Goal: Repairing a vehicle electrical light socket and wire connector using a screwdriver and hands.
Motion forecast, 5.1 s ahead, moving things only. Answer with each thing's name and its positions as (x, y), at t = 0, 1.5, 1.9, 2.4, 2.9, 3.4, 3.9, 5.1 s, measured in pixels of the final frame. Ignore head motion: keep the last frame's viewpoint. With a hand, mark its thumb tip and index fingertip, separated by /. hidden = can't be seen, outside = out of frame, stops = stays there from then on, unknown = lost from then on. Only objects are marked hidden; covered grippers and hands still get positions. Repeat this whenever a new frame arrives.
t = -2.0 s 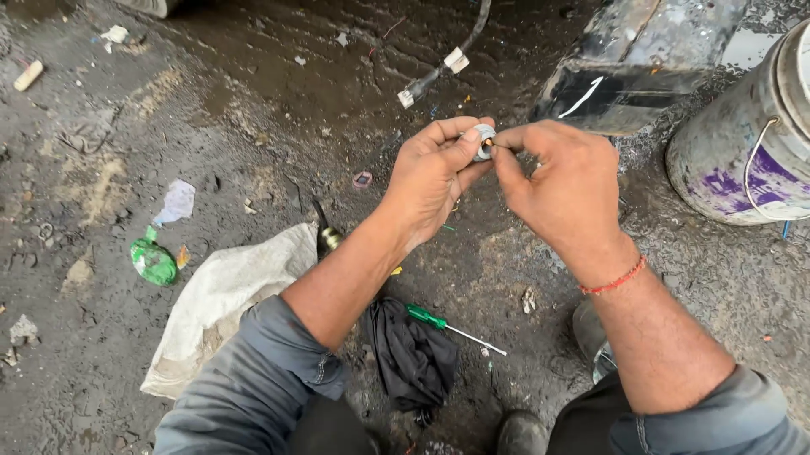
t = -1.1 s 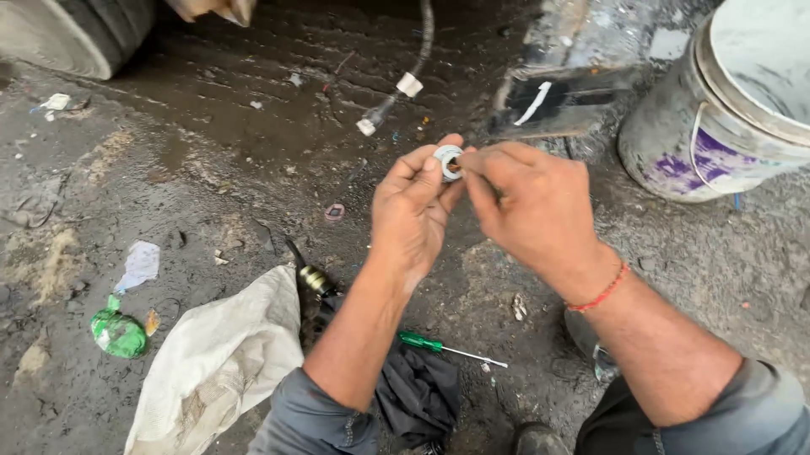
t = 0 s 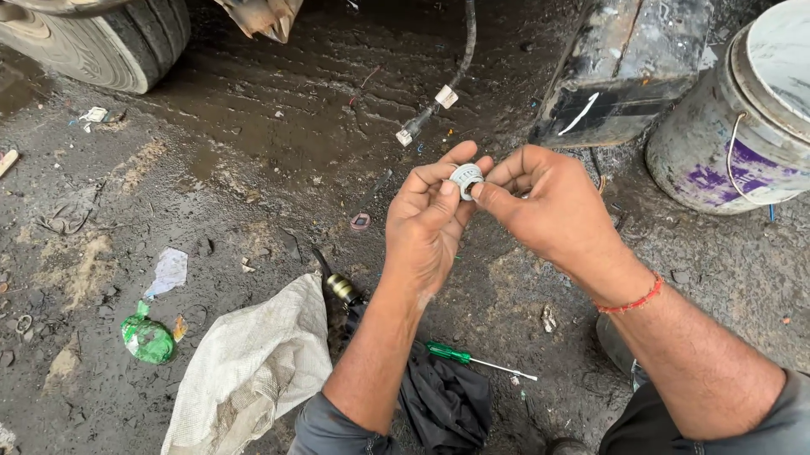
grey round light socket: (467, 182) hidden (468, 133) (451, 114) (448, 114) (455, 117) (461, 123) (450, 137)
green-handled screwdriver: (471, 359) (471, 373) (497, 329) (486, 285) (666, 169) (626, 168) (611, 177) (571, 190)
right hand: (477, 189)/(490, 191) (488, 378)/(484, 368) (480, 327)/(482, 308) (492, 293)/(495, 309) (643, 173)/(642, 133) (588, 173)/(601, 138) (561, 173)/(577, 146) (522, 186)/(536, 171)

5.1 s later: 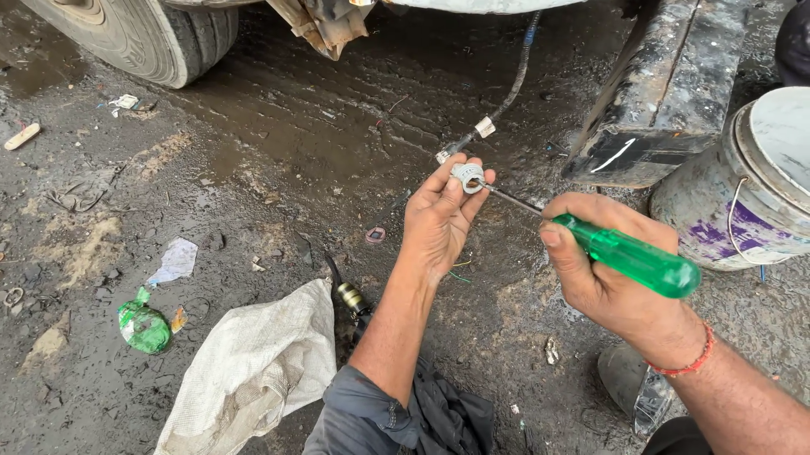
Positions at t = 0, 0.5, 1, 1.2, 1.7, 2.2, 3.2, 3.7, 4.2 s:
grey round light socket: (468, 178) (467, 181) (472, 180) (475, 178) (477, 179) (476, 184) (485, 186) stops
green-handled screwdriver: (582, 234) (589, 220) (622, 230) (613, 232) (600, 228) (612, 224) (615, 221) (616, 217) (597, 213)
left hand: (459, 178)/(467, 157) (459, 182)/(467, 161) (458, 177)/(475, 171) (460, 177)/(476, 169) (464, 180)/(476, 169) (465, 183)/(477, 172) (470, 184)/(483, 176) stops
right hand: (541, 226)/(552, 215) (550, 213)/(558, 202) (578, 215)/(586, 201) (564, 224)/(573, 211) (558, 223)/(567, 208) (566, 219)/(571, 207) (569, 217)/(575, 203) (567, 215)/(574, 198) (549, 212)/(556, 197)

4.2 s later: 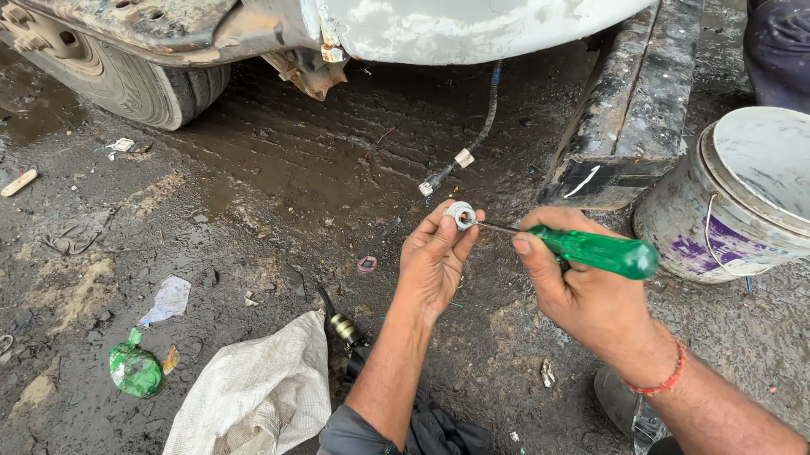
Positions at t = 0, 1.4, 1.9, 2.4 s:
green-handled screwdriver: (559, 243) (629, 213) (503, 312) (477, 340)
left hand: (451, 216)/(459, 203) (437, 208)/(463, 212) (437, 205)/(465, 210) (444, 205)/(467, 211)
right hand: (516, 242)/(524, 227) (574, 214)/(571, 219) (492, 306)/(521, 314) (521, 221)/(522, 210)

